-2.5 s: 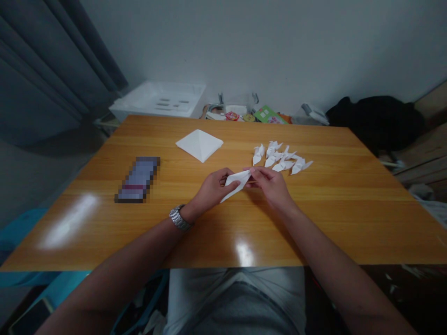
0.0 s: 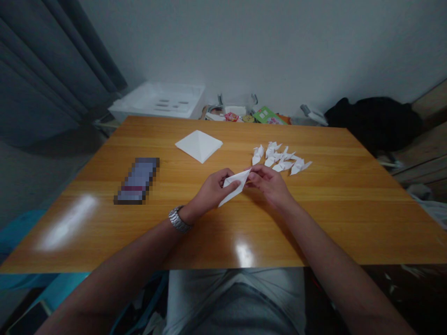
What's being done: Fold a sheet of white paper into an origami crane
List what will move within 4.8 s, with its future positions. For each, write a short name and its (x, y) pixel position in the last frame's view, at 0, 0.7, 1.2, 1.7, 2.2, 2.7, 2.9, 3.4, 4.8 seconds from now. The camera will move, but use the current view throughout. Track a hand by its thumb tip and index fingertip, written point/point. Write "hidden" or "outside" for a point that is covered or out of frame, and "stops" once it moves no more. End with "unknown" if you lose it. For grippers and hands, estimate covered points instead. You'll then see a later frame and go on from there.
right hand: (249, 174)/(248, 173) (248, 172)/(246, 174) (250, 169)/(249, 174) (247, 173)/(248, 175) (254, 167)/(247, 175) (248, 172)/(247, 177) (250, 169)/(251, 176) (251, 169)/(251, 173) (240, 182)/(238, 183)

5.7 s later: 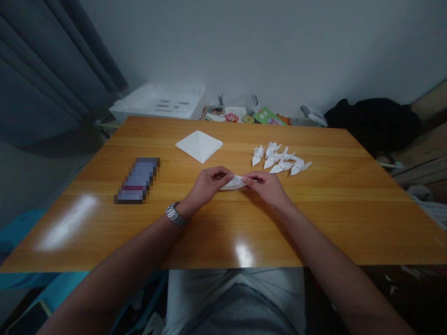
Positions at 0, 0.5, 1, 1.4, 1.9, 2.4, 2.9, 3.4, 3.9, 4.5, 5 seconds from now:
partly folded white paper: (235, 182) (234, 182) (233, 181) (235, 186) (237, 183) (239, 190) (243, 183) (244, 182) (243, 183) (243, 187) (246, 193)
left hand: (234, 176)/(233, 178) (233, 175)/(232, 178) (232, 175)/(230, 178) (236, 179)/(234, 182) (236, 178)/(235, 179) (239, 183)/(237, 185) (237, 179)/(236, 179) (236, 178)/(235, 179) (233, 171)/(234, 172) (231, 171)/(232, 167) (236, 176)/(237, 173)

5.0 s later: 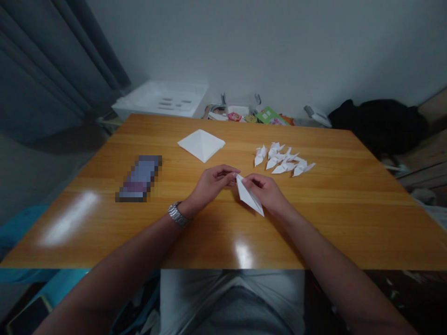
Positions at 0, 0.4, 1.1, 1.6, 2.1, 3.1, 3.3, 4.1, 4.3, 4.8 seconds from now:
partly folded white paper: (247, 194) (248, 194) (247, 194) (243, 185) (241, 183) (240, 180) (239, 180) (239, 189) stops
left hand: (238, 175)/(238, 173) (238, 179)/(238, 173) (241, 179)/(238, 179) (233, 169)/(229, 173) (234, 171)/(232, 171) (234, 186)/(234, 185) (234, 186)/(237, 183) (236, 192)/(236, 189) (236, 194)/(238, 187) (237, 186)/(232, 188)
right hand: (242, 180)/(240, 186) (243, 180)/(242, 186) (241, 180)/(240, 187) (245, 179)/(244, 184) (244, 181)/(243, 182) (248, 184)/(241, 183) (248, 185)/(241, 183) (244, 189)/(240, 188) (244, 189)/(240, 188) (244, 193)/(239, 189)

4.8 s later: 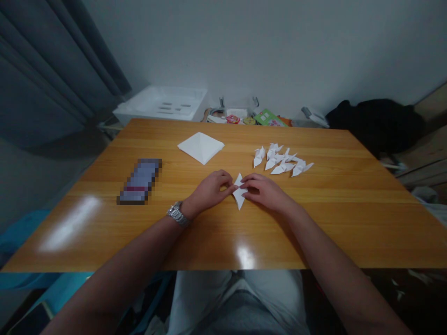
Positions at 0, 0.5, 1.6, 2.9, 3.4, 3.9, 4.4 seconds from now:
left hand: (237, 187)/(232, 190) (233, 194)/(237, 189) (234, 195)/(236, 197) (236, 202)/(240, 195) (238, 196)/(238, 194) (237, 192)/(236, 193) (236, 190)/(235, 191)
right hand: (244, 194)/(239, 191) (244, 192)/(239, 191) (245, 208)/(243, 201) (246, 197)/(246, 198) (246, 192)/(247, 194) stops

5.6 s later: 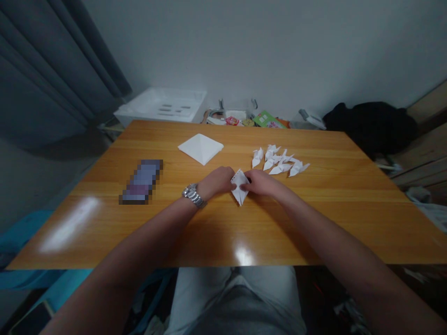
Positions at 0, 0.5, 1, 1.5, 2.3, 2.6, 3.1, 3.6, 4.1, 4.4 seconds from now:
left hand: (233, 185)/(231, 185) (233, 184)/(232, 180) (234, 179)/(236, 173) (235, 181)/(231, 175) (231, 184)/(230, 179) (232, 183)/(231, 181) (231, 181)/(230, 182) (232, 182)/(231, 183) (232, 184)/(234, 182) (233, 184)/(235, 181)
right hand: (245, 187)/(243, 188) (244, 187)/(243, 181) (243, 187)/(245, 183) (241, 188)/(244, 184) (245, 187)/(241, 183) (242, 186)/(239, 183) (237, 184)/(235, 183) (237, 186)/(234, 184) (238, 184)/(235, 182) (240, 184)/(236, 179)

